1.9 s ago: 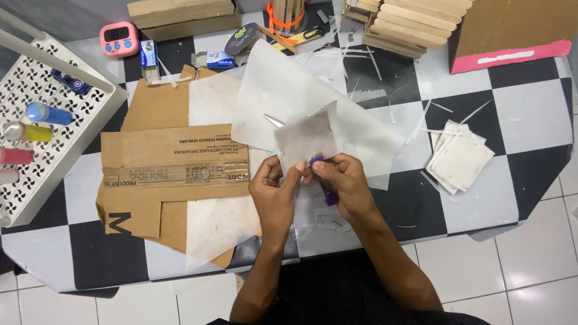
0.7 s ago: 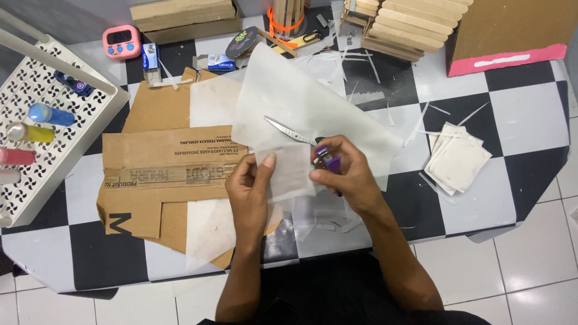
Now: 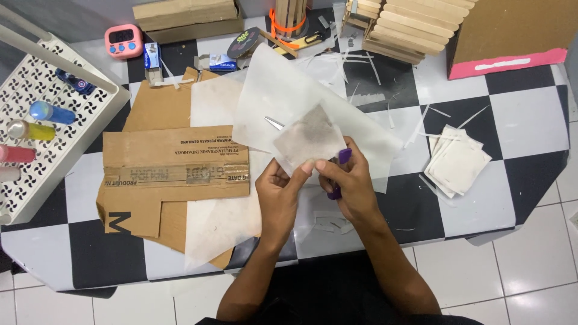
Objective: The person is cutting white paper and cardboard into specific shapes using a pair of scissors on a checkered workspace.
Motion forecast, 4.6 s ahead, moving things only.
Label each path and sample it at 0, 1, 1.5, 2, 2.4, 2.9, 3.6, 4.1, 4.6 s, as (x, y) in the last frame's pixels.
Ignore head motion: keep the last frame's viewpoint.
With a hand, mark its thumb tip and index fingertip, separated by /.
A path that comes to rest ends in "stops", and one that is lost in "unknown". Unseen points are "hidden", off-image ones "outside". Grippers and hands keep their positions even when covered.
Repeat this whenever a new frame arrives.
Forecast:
small square of translucent white paper: (309, 141) (305, 141) (310, 142) (307, 145) (260, 141) (248, 145) (253, 132) (242, 130) (241, 137)
purple stapler: (338, 175) (328, 180) (332, 181) (334, 181) (355, 148) (359, 161) stops
black-handled scissors: (275, 124) (275, 124) (275, 124) (275, 124) (275, 124) (307, 142) (300, 149) (303, 157) (296, 178)
left hand: (312, 163)/(305, 160) (310, 163)/(299, 157) (312, 164)/(308, 163) (294, 165)/(294, 166) (275, 159)/(264, 151) (273, 156)/(259, 147) (276, 144)/(265, 140) (267, 144)/(252, 134) (271, 150)/(254, 140)
right hand: (316, 164)/(324, 144) (322, 166)/(316, 169) (322, 170)/(320, 166) (317, 172)/(316, 166) (343, 154)/(358, 133) (323, 159)/(318, 139) (303, 179)/(303, 142) (314, 194)/(299, 164) (296, 211)/(291, 175)

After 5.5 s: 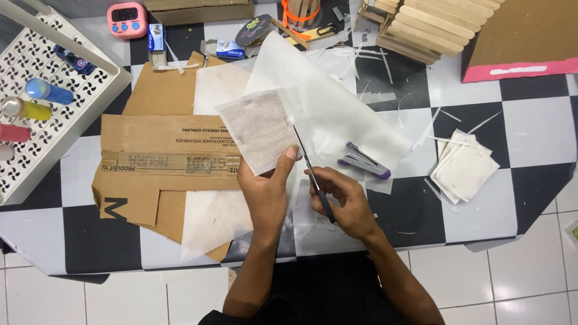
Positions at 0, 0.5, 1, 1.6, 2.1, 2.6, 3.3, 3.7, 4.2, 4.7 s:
small square of translucent white paper: (258, 129) (265, 129) (270, 133) (277, 138) (293, 144) (298, 143) (278, 139) (271, 141) (265, 142) (266, 141)
black-handled scissors: (311, 172) (310, 169) (312, 167) (317, 168) (324, 159) (372, 131) (330, 154) (314, 176) (309, 179) (308, 175)
left hand: (296, 147)/(280, 138) (298, 147)/(280, 137) (302, 150)/(294, 142) (307, 157)/(300, 147) (320, 166)/(315, 159) (292, 175)/(288, 178) (305, 155)/(302, 156) (306, 151)/(293, 145) (300, 151)/(289, 147) (300, 148)/(288, 141)
right hand: (307, 205)/(305, 172) (305, 200)/(306, 170) (308, 198)/(308, 170) (310, 199)/(311, 172) (317, 191)/(320, 164) (342, 161)/(351, 131) (311, 186)/(318, 155) (298, 205)/(300, 173) stops

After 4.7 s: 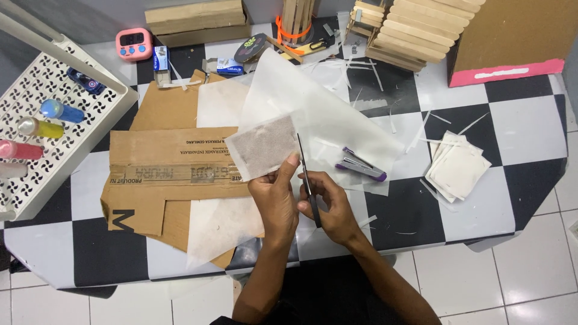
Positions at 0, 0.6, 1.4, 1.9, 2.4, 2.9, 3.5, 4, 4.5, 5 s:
small square of translucent white paper: (265, 147) (268, 147) (282, 150) (282, 151) (286, 137) (290, 138) (264, 138) (267, 138) (266, 139) (274, 141)
black-handled scissors: (306, 178) (308, 174) (316, 166) (316, 165) (338, 147) (345, 128) (311, 180) stops
left hand: (297, 152)/(286, 146) (300, 150)/(287, 143) (310, 164)/(301, 158) (313, 163)/(307, 161) (298, 167)/(294, 169) (309, 159)/(307, 160) (295, 156)/(285, 154) (301, 156)/(289, 150) (302, 158)/(290, 154) (300, 161)/(294, 158)
right hand: (296, 204)/(298, 177) (296, 203)/(299, 177) (305, 198)/(306, 175) (302, 198)/(308, 174) (322, 171)/(323, 153) (315, 155)/(330, 134) (304, 206)/(300, 176) (304, 206)/(300, 179) (300, 209)/(300, 179) (303, 201)/(301, 183)

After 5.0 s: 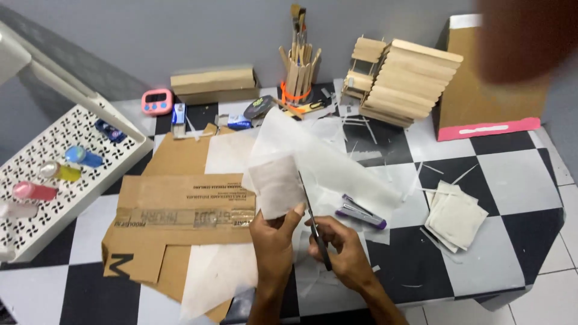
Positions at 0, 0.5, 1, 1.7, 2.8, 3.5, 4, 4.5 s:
small square of translucent white paper: (277, 186) (286, 188) (285, 179) (284, 179) (264, 168) (265, 173) (267, 174) (271, 176)
black-handled scissors: (312, 220) (317, 212) (317, 205) (333, 176) (309, 210) (308, 207) (308, 203) (310, 199)
left hand: (302, 205)/(296, 202) (307, 206)/(302, 202) (296, 188)/(297, 189) (296, 190)/(289, 190) (288, 177)/(277, 168) (292, 183)/(284, 174) (293, 182)/(284, 174) (302, 185)/(288, 172)
right hand: (305, 245)/(303, 228) (310, 237)/(306, 219) (308, 227)/(305, 210) (316, 194)/(318, 176) (305, 231)/(298, 207) (302, 231)/(299, 209) (298, 231)/(297, 210) (303, 229)/(303, 206)

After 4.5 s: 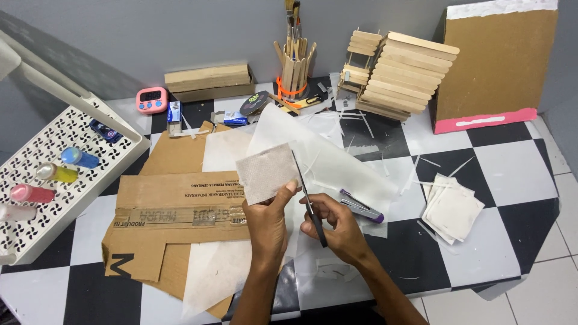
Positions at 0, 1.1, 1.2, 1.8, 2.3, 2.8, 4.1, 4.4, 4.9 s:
small square of translucent white paper: (268, 172) (271, 172) (269, 171) (321, 182) (352, 154) (375, 137) stops
black-handled scissors: (306, 196) (326, 176) (344, 170) (371, 176) (371, 176) (378, 181) (422, 176) (416, 174) (299, 234)
left hand: (299, 182)/(285, 169) (295, 183)/(285, 172) (292, 181)/(286, 174) (339, 196)/(331, 203) (297, 167)/(297, 157) (263, 180)/(235, 161) (264, 188)/(256, 164) (267, 186)/(258, 168) (270, 186)/(257, 159)
right hand: (301, 225)/(301, 202) (318, 200)/(320, 181) (344, 192)/(343, 172) (354, 177)/(341, 171) (370, 161)/(375, 148) (377, 179)/(385, 163) (421, 198)/(426, 183) (412, 199)/(415, 187) (290, 277)/(285, 247)

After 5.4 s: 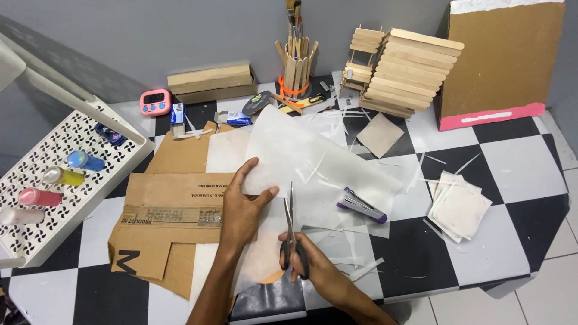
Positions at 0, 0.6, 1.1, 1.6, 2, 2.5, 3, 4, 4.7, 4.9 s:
black-handled scissors: (291, 233) (291, 211) (290, 213) (288, 212) (288, 206) (288, 205) (291, 198) (387, 170) stops
left hand: (277, 188)/(258, 159) (279, 191)/(260, 159) (277, 192)/(258, 159) (275, 192)/(256, 161) (274, 194)/(257, 162) (274, 195)/(255, 161) (274, 197)/(255, 163) (261, 196)/(247, 172) (260, 197)/(238, 172) (258, 195)/(232, 168)
right hand: (291, 250)/(277, 240) (287, 226)/(278, 221) (283, 230)/(277, 224) (282, 231)/(276, 225) (281, 224)/(276, 219) (280, 223)/(276, 219) (285, 216)/(279, 213) (401, 130)/(417, 120) (400, 140)/(420, 124) (398, 150)/(403, 136)

